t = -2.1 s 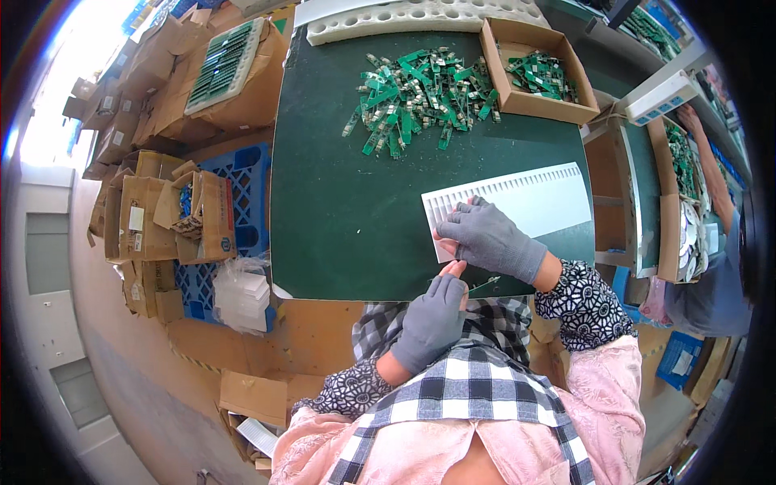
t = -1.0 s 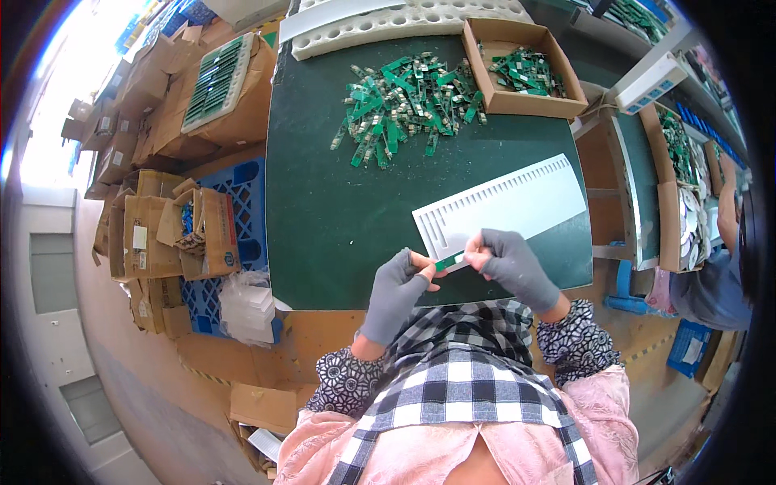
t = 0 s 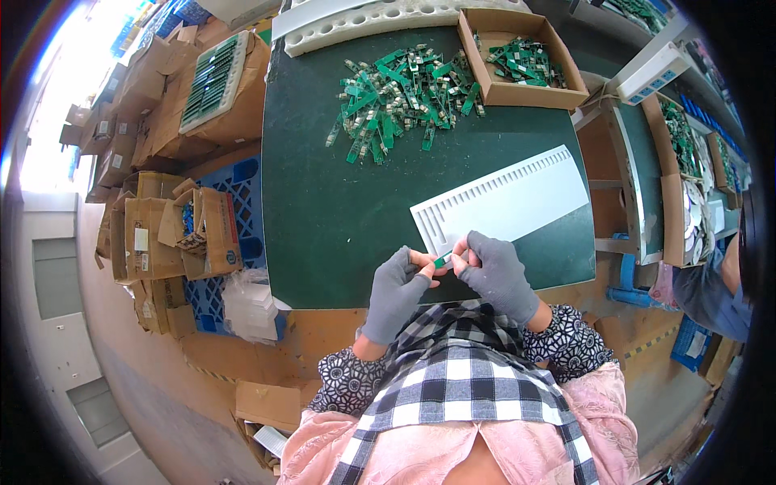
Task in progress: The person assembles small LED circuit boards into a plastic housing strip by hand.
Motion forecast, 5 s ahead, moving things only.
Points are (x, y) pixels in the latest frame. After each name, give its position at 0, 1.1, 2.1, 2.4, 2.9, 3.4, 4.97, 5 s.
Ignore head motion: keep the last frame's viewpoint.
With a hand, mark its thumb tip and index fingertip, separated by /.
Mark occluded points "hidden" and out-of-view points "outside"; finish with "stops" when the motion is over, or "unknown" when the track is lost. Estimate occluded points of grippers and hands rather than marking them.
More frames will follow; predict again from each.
white label sheet: (503, 205) (503, 205) (503, 205) (503, 205) (473, 191) stops
small green circuit board: hidden hidden (483, 298) (482, 292) (484, 288) (486, 293) (444, 260) (444, 260)
left hand: (431, 265)/(433, 264) (437, 273)/(438, 266) (458, 305)/(460, 298) (469, 308)/(464, 295) (467, 305)/(460, 289) (461, 311)/(460, 308) (429, 280)/(429, 277) (429, 280)/(429, 278)
right hand: (454, 261)/(462, 257) (453, 138)/(457, 124) (474, 252)/(470, 243) (450, 268)/(447, 260) (449, 274)/(446, 266) (446, 266)/(447, 260) (453, 265)/(457, 263) (453, 265)/(457, 263)

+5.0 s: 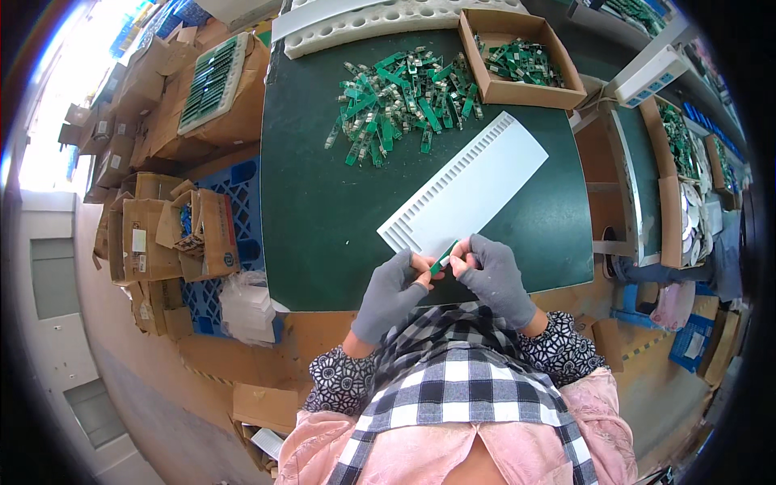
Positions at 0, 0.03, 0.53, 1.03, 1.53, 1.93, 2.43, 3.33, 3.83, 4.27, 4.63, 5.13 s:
small green circuit board: (444, 258) (444, 259) (443, 259) (465, 237) (457, 240) (458, 246) (462, 241) (467, 256) (466, 257) (477, 250) (468, 251) hidden
small white sticker: (445, 261) (445, 261) (443, 260) (468, 235) (452, 244) (454, 258) (457, 275) (471, 255) (470, 256) hidden hidden hidden
left hand: (428, 278)/(428, 276) (428, 278)/(428, 276) (427, 279)/(427, 276) (434, 274)/(438, 265) (435, 254)/(442, 253) (442, 259)/(446, 256) (446, 258)/(447, 256) (455, 261)/(459, 263) (454, 263)/(458, 265) (455, 259)/(460, 265) (461, 257)/(465, 261) (475, 264)/(469, 237)
right hand: (452, 263)/(456, 261) (452, 263)/(457, 261) (450, 263)/(455, 258) (479, 228)/(477, 235) (474, 245)/(478, 236) (467, 251)/(470, 246) (468, 273)/(476, 269) (479, 258)/(484, 254) (477, 259)/(483, 254) (478, 254)/(478, 254) (472, 255)/(472, 250) (548, 83)/(556, 80)

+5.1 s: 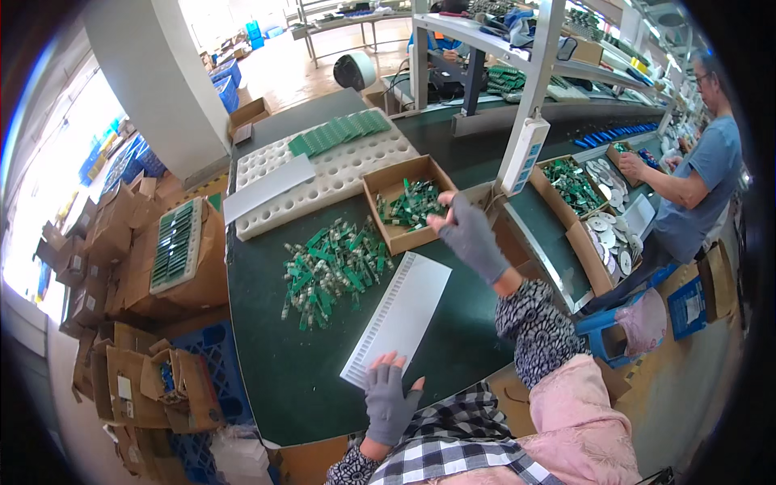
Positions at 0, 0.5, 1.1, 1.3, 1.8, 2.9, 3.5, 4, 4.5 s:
white label sheet: (399, 321) (399, 321) (399, 321) (399, 321) (407, 351) (399, 354) (395, 362) stops
left hand: (419, 381)/(406, 364) (383, 406)/(388, 394) (380, 395)/(382, 392) (382, 395)/(384, 391) (380, 395)/(381, 391) (372, 245)/(369, 226) (321, 312)/(287, 292) (312, 340)/(293, 323) (360, 350)/(362, 342)
right hand: (430, 225)/(438, 217) (437, 317)/(449, 300) (449, 315)/(453, 310) (449, 314)/(452, 311) (452, 314)/(455, 315) (460, 318)/(463, 315) (463, 324)/(465, 318) (391, 305)/(396, 299) (402, 361)/(404, 359)

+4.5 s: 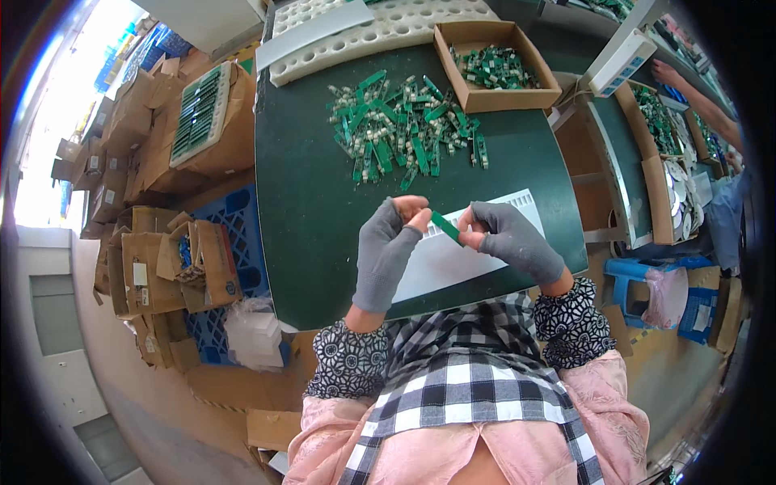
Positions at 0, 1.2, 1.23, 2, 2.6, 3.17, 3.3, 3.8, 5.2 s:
small green circuit board: (446, 227) (455, 295) (455, 294) (421, 281) (419, 282) (418, 283) (421, 270) hidden hidden
left hand: (417, 214)/(418, 204) (438, 314)/(437, 301) (438, 314)/(437, 300) (405, 290)/(409, 289) (405, 290)/(408, 291) (405, 290)/(409, 290) (403, 284)/(407, 285) (396, 287)/(406, 286) (445, 323)/(443, 314)
right hand: (465, 237)/(465, 237) (409, 261)/(407, 254) (410, 261)/(409, 254) (437, 280)/(439, 279) (430, 280)/(434, 278) (429, 279)/(435, 274) (436, 261)/(444, 253) (517, 92)/(524, 92) (437, 271)/(434, 259)

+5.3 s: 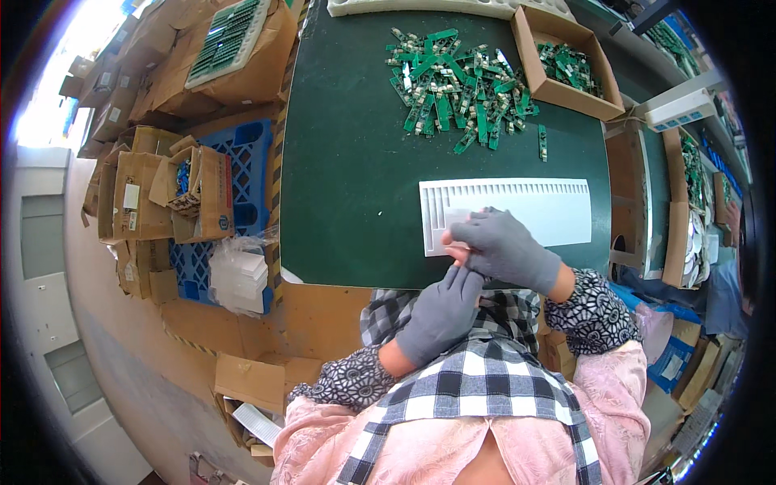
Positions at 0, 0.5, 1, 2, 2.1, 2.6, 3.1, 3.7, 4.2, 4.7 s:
white label sheet: (507, 215) (507, 215) (493, 193) (500, 198) stops
small green circuit board: (490, 288) (486, 274) (486, 268) (462, 251) (460, 251) (459, 252) (469, 253) hidden hidden hidden
small green circuit board: hidden hidden hidden hidden hidden hidden hidden (479, 132) (492, 165) (457, 237)
left hand: (468, 298)/(470, 282) (470, 292)/(469, 275) (465, 286)/(463, 274) (443, 260)/(446, 262) (443, 260)/(446, 262) (442, 262)/(445, 262) (444, 265)/(447, 264) (444, 255)/(447, 256) (446, 203)/(445, 191) (433, 243)/(436, 237)
right hand: (453, 250)/(454, 240) (440, 231)/(442, 225) (451, 245)/(446, 237) (474, 251)/(478, 250) (473, 251)/(477, 250) (471, 253)/(475, 252) (495, 229)/(497, 230) (471, 139)/(485, 124) (485, 158)/(490, 151) (488, 195)/(487, 187)

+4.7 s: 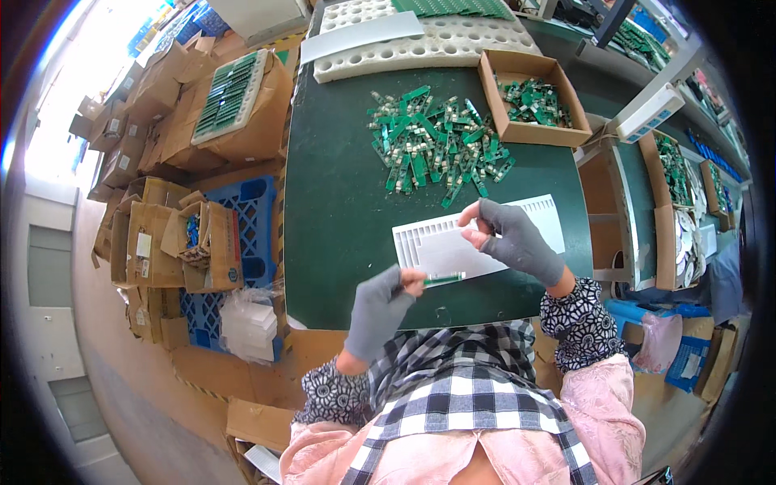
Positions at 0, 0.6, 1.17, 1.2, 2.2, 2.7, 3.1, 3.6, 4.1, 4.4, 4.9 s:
small green circuit board: (441, 280) (435, 318) hidden hidden (435, 293) (435, 295) (440, 284) hidden hidden hidden hidden
small green circuit board: (452, 194) (452, 194) (452, 194) (452, 194) (452, 194) (452, 194) (452, 194) (452, 194) (452, 201) (469, 225) (466, 310)
left hand: (420, 287)/(422, 281) (422, 324)/(423, 315) (407, 307)/(410, 294) (407, 307)/(410, 294) (421, 301)/(421, 301) (420, 302)/(422, 302) (421, 296)/(423, 297) (424, 293)/(427, 290) (424, 292)/(429, 288) (425, 254)/(420, 233) (441, 313)/(440, 310)
right hand: (463, 240)/(463, 232) (427, 277)/(423, 274) (422, 284)/(421, 275) (422, 288)/(423, 279) (445, 295)/(449, 291) (443, 296)/(448, 293) (458, 275)/(465, 271) (529, 155)/(533, 156) (449, 203)/(456, 193) (454, 210)/(460, 219) (461, 249)/(461, 251)

